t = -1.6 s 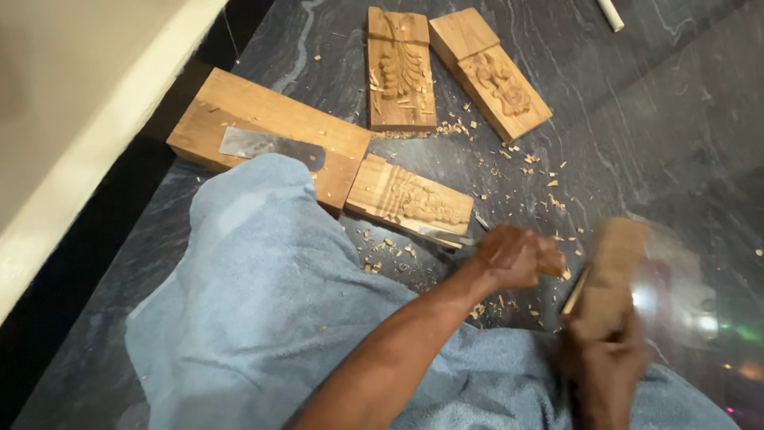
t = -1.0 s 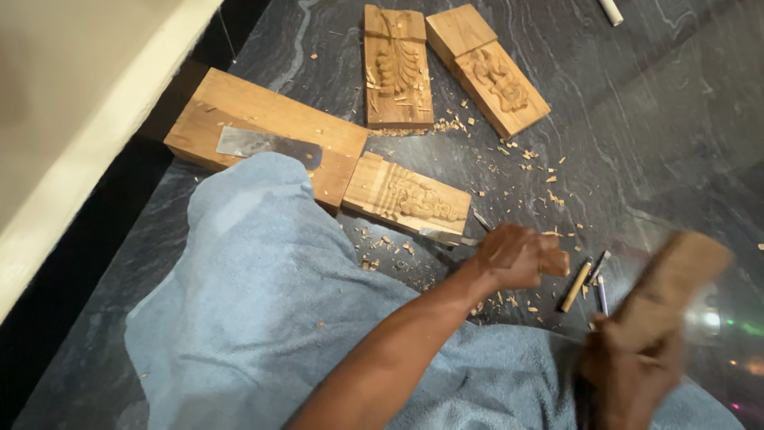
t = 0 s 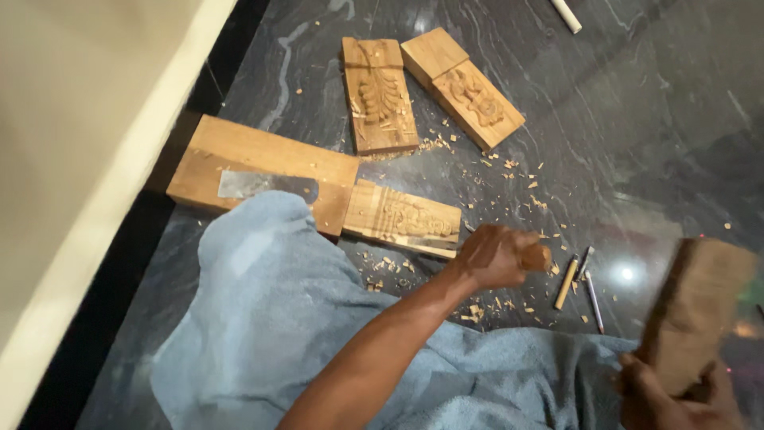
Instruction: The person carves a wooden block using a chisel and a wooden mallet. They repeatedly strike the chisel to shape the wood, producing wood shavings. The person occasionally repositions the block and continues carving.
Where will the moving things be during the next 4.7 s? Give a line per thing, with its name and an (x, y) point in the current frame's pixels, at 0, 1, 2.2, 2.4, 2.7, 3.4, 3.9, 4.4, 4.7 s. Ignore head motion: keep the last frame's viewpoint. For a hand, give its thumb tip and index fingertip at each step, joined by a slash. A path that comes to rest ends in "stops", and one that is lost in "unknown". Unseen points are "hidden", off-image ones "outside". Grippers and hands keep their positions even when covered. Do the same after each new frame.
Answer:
wooden-handled flat chisel: (477, 250) (483, 256) (476, 249) (476, 250) (474, 247) (494, 256) (479, 252) stops
wooden mallet: (692, 325) (587, 281) (562, 269) (556, 267) (565, 267) (616, 270) (632, 270) (576, 268) (585, 273)
left hand: (523, 263)/(534, 249) (527, 265)/(536, 254) (514, 248)/(518, 238) (511, 250)/(516, 238) (511, 251)/(513, 239) (539, 260)/(537, 255) (522, 249)/(521, 244) (514, 257)/(520, 247) (514, 260)/(518, 248)
right hand: (632, 359)/(665, 349) (564, 314)/(604, 289) (539, 306)/(570, 266) (536, 301)/(564, 267) (544, 299)/(572, 272) (578, 296)/(616, 277) (582, 291)/(629, 276) (548, 299)/(576, 269) (553, 300)/(575, 284)

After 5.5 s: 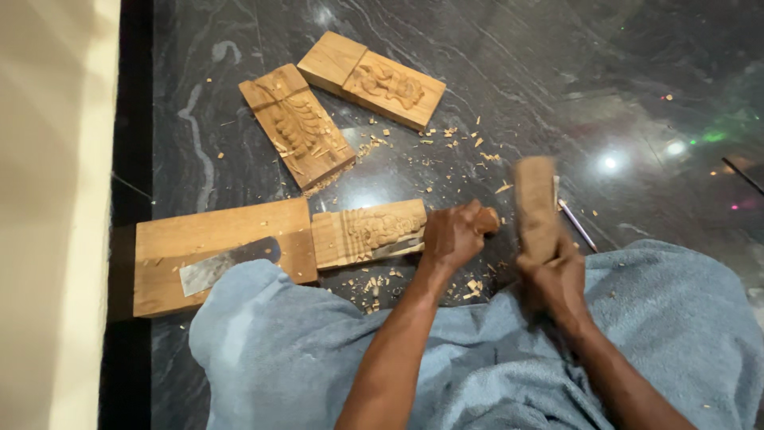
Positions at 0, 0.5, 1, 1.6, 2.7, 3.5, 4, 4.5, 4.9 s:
wooden-handled flat chisel: (439, 235) (456, 231) (448, 229) (445, 231) (479, 234) (470, 226) (486, 220) (474, 221) (469, 222)
wooden mallet: (537, 217) (612, 204) (529, 212) (546, 208) (717, 213) (554, 216) (623, 202) (616, 199) (580, 204)
left hand: (477, 219)/(480, 216) (500, 215)/(499, 205) (489, 205)/(487, 211) (484, 216)/(480, 212) (525, 222)/(533, 228) (506, 214)/(512, 207) (531, 204)/(524, 209) (514, 206)/(513, 204) (507, 212)/(508, 204)
right hand: (525, 254)/(549, 221) (575, 243)/(603, 219) (523, 256)/(547, 206) (527, 246)/(546, 214) (657, 251)/(689, 243) (545, 251)/(563, 214) (590, 242)/(614, 220) (583, 239)/(600, 218) (557, 242)/(576, 212)

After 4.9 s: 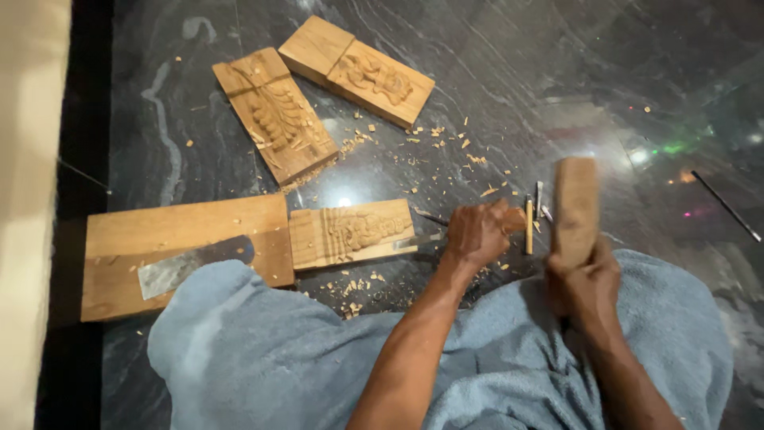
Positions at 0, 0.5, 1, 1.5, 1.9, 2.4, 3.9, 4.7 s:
wooden-handled flat chisel: (461, 232) (462, 230) (461, 230) (453, 231) (454, 232) (448, 237) (449, 211) (453, 217)
wooden mallet: (575, 220) (579, 215) (547, 223) (549, 222) (541, 225) (544, 221) (571, 167) (622, 178)
left hand: (500, 224)/(502, 215) (498, 219)/(501, 212) (495, 218)/(498, 214) (495, 218)/(498, 212) (497, 217)/(497, 212) (500, 223)/(500, 219) (483, 193)/(482, 177) (499, 195)/(492, 188)
right hand: (551, 258)/(570, 228) (549, 257)/(559, 236) (544, 261)/(558, 223) (547, 258)/(561, 221) (542, 256)/(552, 230) (536, 257)/(551, 223) (544, 209)/(559, 184) (584, 217)/(607, 196)

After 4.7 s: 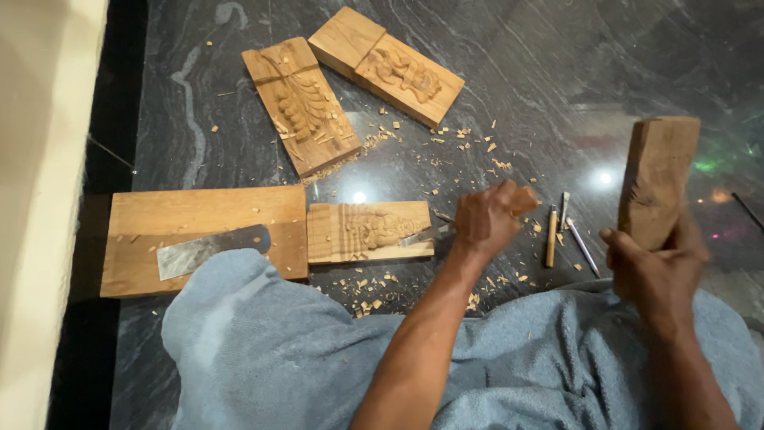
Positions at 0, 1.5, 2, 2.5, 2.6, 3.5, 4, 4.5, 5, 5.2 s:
wooden-handled flat chisel: (470, 221) (475, 247) (470, 279) (468, 283) (465, 281) (474, 291) (450, 260) (495, 253) (488, 251) (479, 248)
wooden mallet: (654, 193) (620, 266) (565, 330) (599, 340) (625, 345) (656, 326) (538, 283) (656, 260) (713, 265) (702, 255)
pale wooden block with carved figure: (370, 232) (370, 232) (370, 232) (370, 232) (370, 232) (370, 232) (368, 249) (368, 242) stops
left hand: (520, 202)/(513, 195) (527, 252)/(529, 244) (503, 305)/(514, 297) (499, 314)/(512, 306) (494, 311)/(510, 299) (511, 310)/(517, 306) (510, 274)/(516, 264) (551, 247)/(548, 233) (546, 243)/(534, 237) (530, 239)/(524, 237)
right hand: (609, 231)/(636, 212) (582, 299)/(624, 275) (533, 363)/(561, 324) (555, 375)/(589, 336) (580, 381)/(626, 344) (609, 355)/(657, 322) (532, 329)/(543, 292) (615, 310)/(637, 283) (661, 298)/(686, 282) (647, 290)/(679, 270)

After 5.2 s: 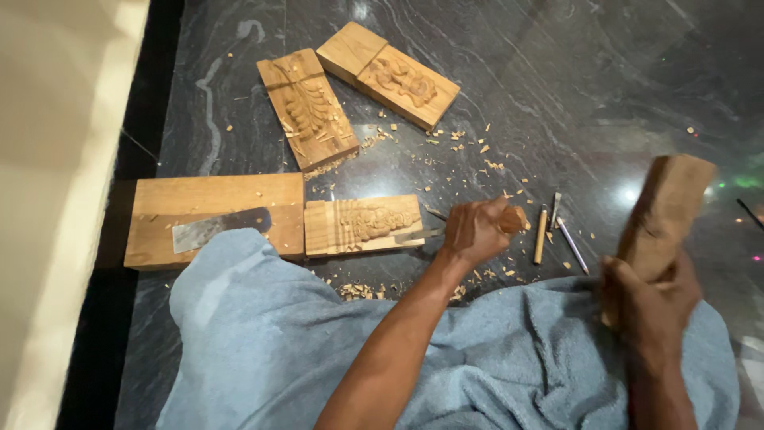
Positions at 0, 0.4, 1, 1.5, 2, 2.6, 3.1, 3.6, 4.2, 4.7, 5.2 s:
wooden-handled flat chisel: (462, 228) (458, 227) (467, 234) (465, 232) (460, 232) (456, 234) (456, 233) (458, 233) (465, 238) (457, 235) (437, 232)
wooden mallet: (657, 227) (569, 222) (693, 234) (584, 227) (581, 227) (552, 234) (553, 230) (598, 230) (561, 225) (606, 230) (559, 228)
left hand: (508, 219)/(502, 217) (495, 224)/(497, 210) (507, 223)/(509, 221) (499, 226)/(503, 219) (503, 222)/(500, 224) (496, 223)/(499, 222) (494, 223)/(494, 220) (499, 221)/(503, 216) (511, 243)/(520, 232) (495, 233)/(500, 224) (483, 232)/(487, 230)
right hand: (608, 260)/(638, 242) (543, 258)/(567, 228) (636, 265)/(671, 255) (551, 266)/(577, 238) (547, 266)/(561, 237) (535, 268)/(553, 237) (526, 269)/(537, 239) (560, 257)/(580, 244) (536, 264)/(561, 228) (556, 269)/(576, 251) (526, 268)/(548, 236)

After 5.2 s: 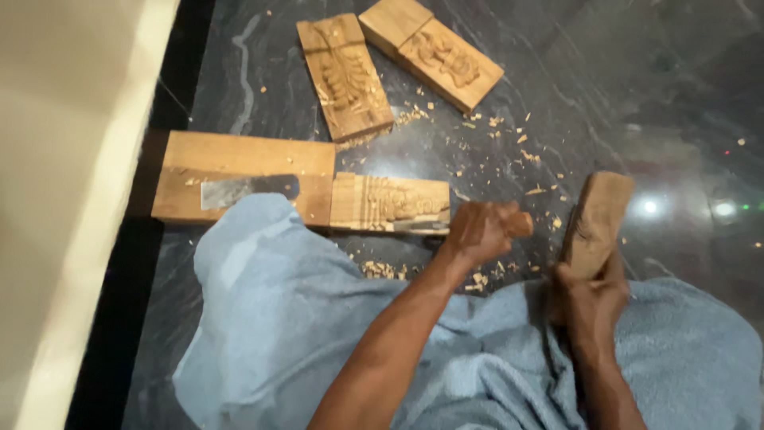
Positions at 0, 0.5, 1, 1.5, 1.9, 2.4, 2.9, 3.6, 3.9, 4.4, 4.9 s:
wooden-handled flat chisel: (463, 225) (484, 224) (480, 220) (467, 221) (501, 244) (483, 234) (480, 233) (463, 234) (477, 235) (459, 228) (474, 235)
wooden mallet: (594, 233) (691, 242) (570, 227) (567, 228) (648, 230) (683, 247) (573, 245) (582, 242) (674, 248) (592, 239) (675, 247)
left hand: (511, 230)/(515, 228) (529, 224)/(536, 215) (520, 215)/(528, 205) (518, 215)/(519, 206) (550, 251)/(562, 247) (528, 235)/(533, 227) (523, 235)/(526, 227) (518, 229)/(512, 227) (527, 235)/(527, 230) (502, 225)/(506, 219) (523, 238)/(527, 228)
right hand: (555, 270)/(581, 241) (630, 270)/(679, 256) (556, 261)/(582, 224) (555, 260)/(572, 231) (600, 263)/(629, 242) (623, 271)/(656, 263) (552, 284)/(592, 239) (554, 278)/(582, 246) (609, 272)/(660, 259) (551, 276)/(579, 254) (611, 273)/(653, 263)

